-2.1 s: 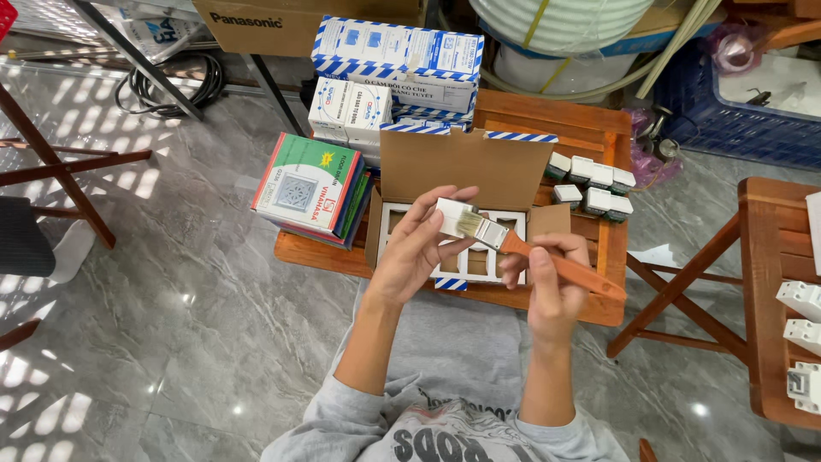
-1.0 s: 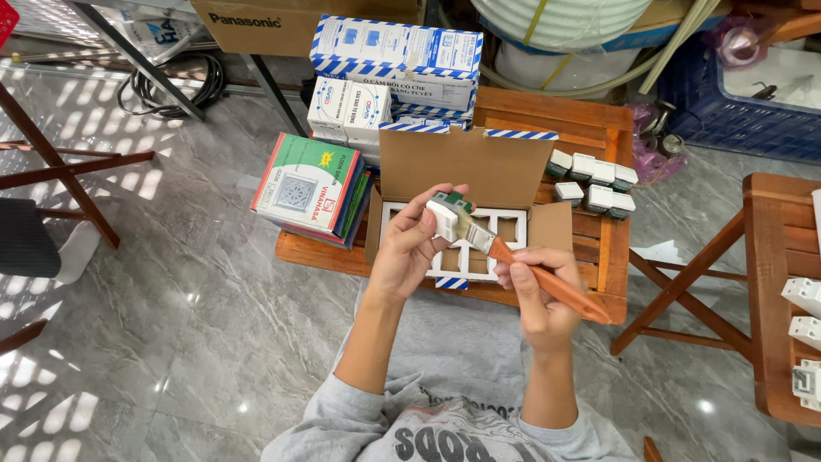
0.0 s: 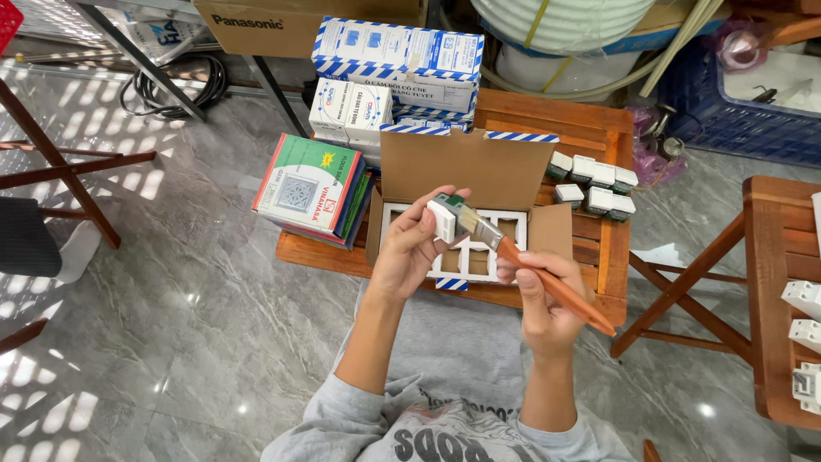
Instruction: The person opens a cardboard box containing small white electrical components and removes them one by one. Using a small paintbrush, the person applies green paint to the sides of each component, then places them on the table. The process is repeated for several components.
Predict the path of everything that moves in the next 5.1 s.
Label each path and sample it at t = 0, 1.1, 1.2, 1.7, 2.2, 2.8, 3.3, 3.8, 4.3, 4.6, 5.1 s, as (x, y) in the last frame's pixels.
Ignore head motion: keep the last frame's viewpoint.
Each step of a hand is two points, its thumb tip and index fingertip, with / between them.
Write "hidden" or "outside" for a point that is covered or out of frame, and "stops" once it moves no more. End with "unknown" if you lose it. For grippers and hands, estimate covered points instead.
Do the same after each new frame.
orange-handled paintbrush: (529, 266) (514, 270) (541, 256) (598, 253) (591, 267) (573, 267) stops
white and green switch module: (448, 217) (450, 216) (448, 215) (437, 210) (448, 219) (464, 222) (488, 224) (484, 229) (489, 229) (491, 230) (481, 233)
left hand: (430, 207)/(451, 187) (434, 207)/(453, 186) (431, 207)/(451, 186) (447, 219)/(440, 178) (467, 234)/(454, 196) (476, 239)/(463, 198) (482, 232)/(481, 197) (480, 232)/(479, 203) (487, 253)/(481, 201) (489, 252)/(485, 202) (477, 233)/(476, 207)
right hand: (521, 268)/(522, 256) (501, 270)/(500, 262) (531, 254)/(528, 245) (592, 245)/(595, 239) (590, 282)/(585, 255) (588, 260)/(599, 230) (488, 242)/(503, 194) (484, 247)/(498, 205) (493, 238)/(497, 203) (502, 236)/(502, 206) (480, 251)/(493, 205)

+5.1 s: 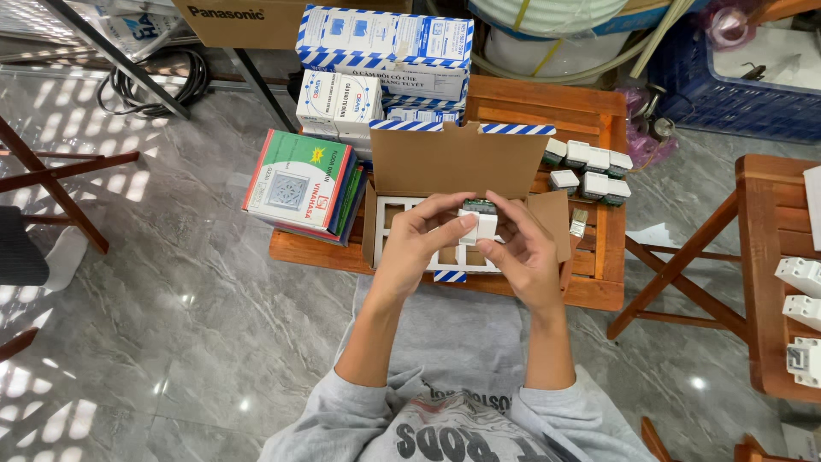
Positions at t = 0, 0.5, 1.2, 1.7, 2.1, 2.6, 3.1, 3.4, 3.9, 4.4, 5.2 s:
white and green switch module: (478, 222) (486, 221) (475, 218) (479, 214) (426, 203) (397, 207) (396, 212) (398, 213) (403, 209) (395, 213) (395, 213)
white and green switch module: (564, 181) (564, 181) (564, 181) (564, 181) (564, 181) (564, 181) (564, 181) (564, 181) (564, 181) (574, 173) (594, 156)
left hand: (474, 223)/(473, 196) (486, 242)/(479, 195) (469, 218)/(469, 194) (475, 238)/(467, 189) (425, 223)/(420, 179) (387, 223)/(392, 196) (389, 225)/(393, 204) (393, 226)/(395, 204) (394, 218)/(396, 206) (467, 211)/(472, 192) (541, 179)/(555, 183)
right hand: (478, 240)/(490, 193) (496, 221)/(495, 196) (475, 236)/(487, 190) (481, 234)/(490, 188) (430, 212)/(438, 176) (399, 217)/(400, 188) (397, 216)/(399, 200) (397, 214)/(402, 195) (406, 215)/(404, 200) (557, 154)/(565, 138) (596, 176)/(612, 133)

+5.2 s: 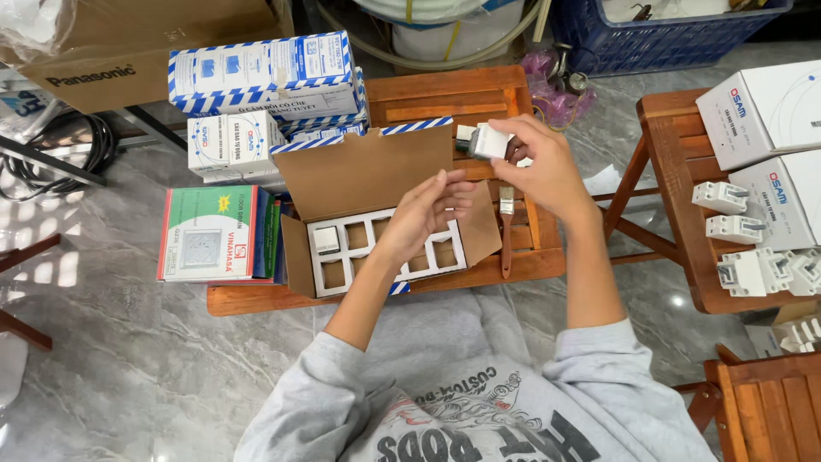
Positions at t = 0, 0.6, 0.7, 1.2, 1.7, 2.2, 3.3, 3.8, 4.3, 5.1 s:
orange-handled paintbrush: (507, 232) (507, 232) (507, 232) (516, 228) (482, 223) (458, 234) (446, 228) (440, 228) (437, 227) (429, 253)
white and green switch module: (489, 142) (444, 216) (436, 218) (407, 214) (391, 194) (391, 200) (384, 197) (377, 190) (367, 191) (370, 189)
left hand: (445, 176)/(463, 175) (438, 222)/(440, 196) (428, 225)/(434, 200) (397, 217)/(408, 191) (377, 194)/(388, 164) (376, 199)/(384, 168) (372, 194)/(380, 164) (360, 187)/(373, 163) (347, 183)/(361, 159) (348, 187)/(361, 162)
right hand: (496, 161)/(499, 117) (518, 201)/(514, 181) (510, 226)/(507, 209) (535, 231)/(514, 216) (479, 221)/(480, 211) (449, 227)/(447, 220) (445, 229)/(435, 215) (441, 226)/(429, 214) (430, 223)/(420, 217) (425, 251)/(418, 239)

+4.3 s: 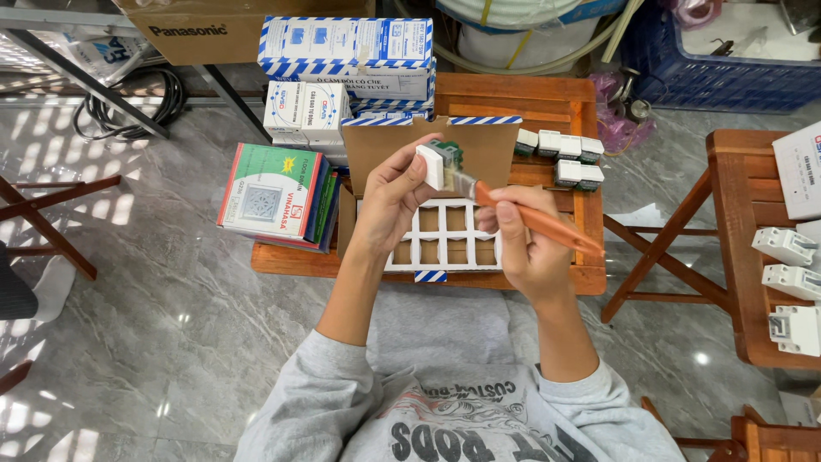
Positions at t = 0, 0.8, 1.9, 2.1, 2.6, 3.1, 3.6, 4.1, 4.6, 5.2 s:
orange-handled paintbrush: (507, 208) (494, 232) (509, 213) (490, 232) (520, 208) (506, 208) (492, 222) (486, 227) (495, 214) (506, 209)
left hand: (422, 154)/(436, 136) (422, 159)/(435, 139) (424, 165)/(435, 142) (417, 163)/(430, 142) (428, 174)/(436, 140) (421, 172)/(441, 153) (412, 161)/(442, 146) (406, 160)/(436, 147) (412, 158)/(443, 146) (413, 162)/(439, 145)
right hand: (501, 203)/(491, 196) (490, 229)/(484, 217) (517, 210)/(505, 196) (477, 238)/(471, 230) (517, 203)/(511, 193) (502, 206)/(492, 199) (483, 213)/(478, 205) (477, 221)/(471, 215) (487, 212)/(480, 204) (487, 209)/(481, 202)

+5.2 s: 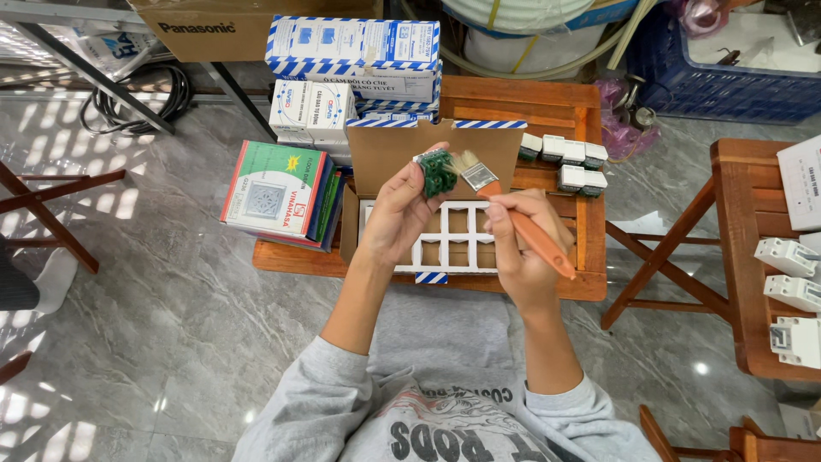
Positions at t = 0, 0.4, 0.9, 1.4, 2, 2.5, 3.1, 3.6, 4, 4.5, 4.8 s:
orange-handled paintbrush: (509, 210) (514, 209) (496, 231) (486, 239) (559, 212) (484, 234) (520, 221) (488, 246) (519, 232) (468, 249) (481, 237)
left hand: (417, 161)/(443, 145) (416, 161)/(442, 143) (412, 153)/(443, 136) (412, 155)/(444, 136) (413, 167)/(432, 135) (422, 173)/(439, 145) (422, 178)/(437, 149) (422, 179)/(435, 150) (421, 176)/(423, 147) (421, 172)/(441, 163) (421, 171)/(448, 155)
right hand: (490, 209)/(484, 203) (501, 205)/(496, 203) (498, 221)/(489, 215) (470, 238)/(469, 233) (555, 208)/(549, 199) (467, 235)/(464, 228) (525, 222)/(516, 203) (494, 239)/(485, 222) (518, 232)/(512, 218) (459, 239)/(456, 232) (479, 223)/(471, 212)

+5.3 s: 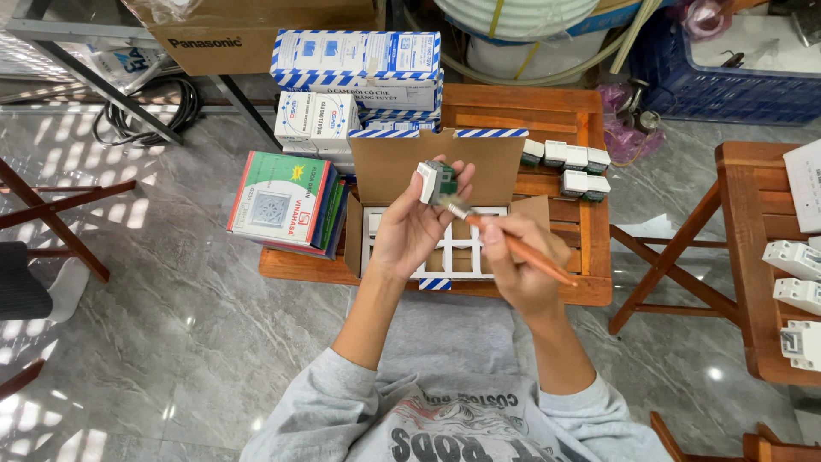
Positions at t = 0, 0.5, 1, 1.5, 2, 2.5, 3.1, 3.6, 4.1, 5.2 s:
orange-handled paintbrush: (496, 234) (511, 223) (524, 238) (504, 232) (528, 235) (521, 224) (545, 242) (527, 230) (510, 233) (513, 236)
white and green switch module: (437, 181) (436, 179) (438, 189) (445, 202) (441, 202) (453, 205) (448, 203) stops
left hand: (418, 174)/(446, 157) (416, 172)/(445, 155) (424, 187)/(437, 166) (434, 195)/(451, 170) (430, 194)/(448, 170) (437, 193)/(456, 173) (438, 196)/(452, 171) (429, 190)/(444, 172) stops
right hand: (487, 225)/(480, 224) (499, 222)/(491, 215) (520, 232)/(506, 228) (496, 230)/(491, 223) (518, 225)/(507, 229) (519, 219)/(509, 211) (533, 231)/(522, 238) (529, 226)/(522, 218) (507, 227)/(499, 223) (510, 226)/(501, 224)

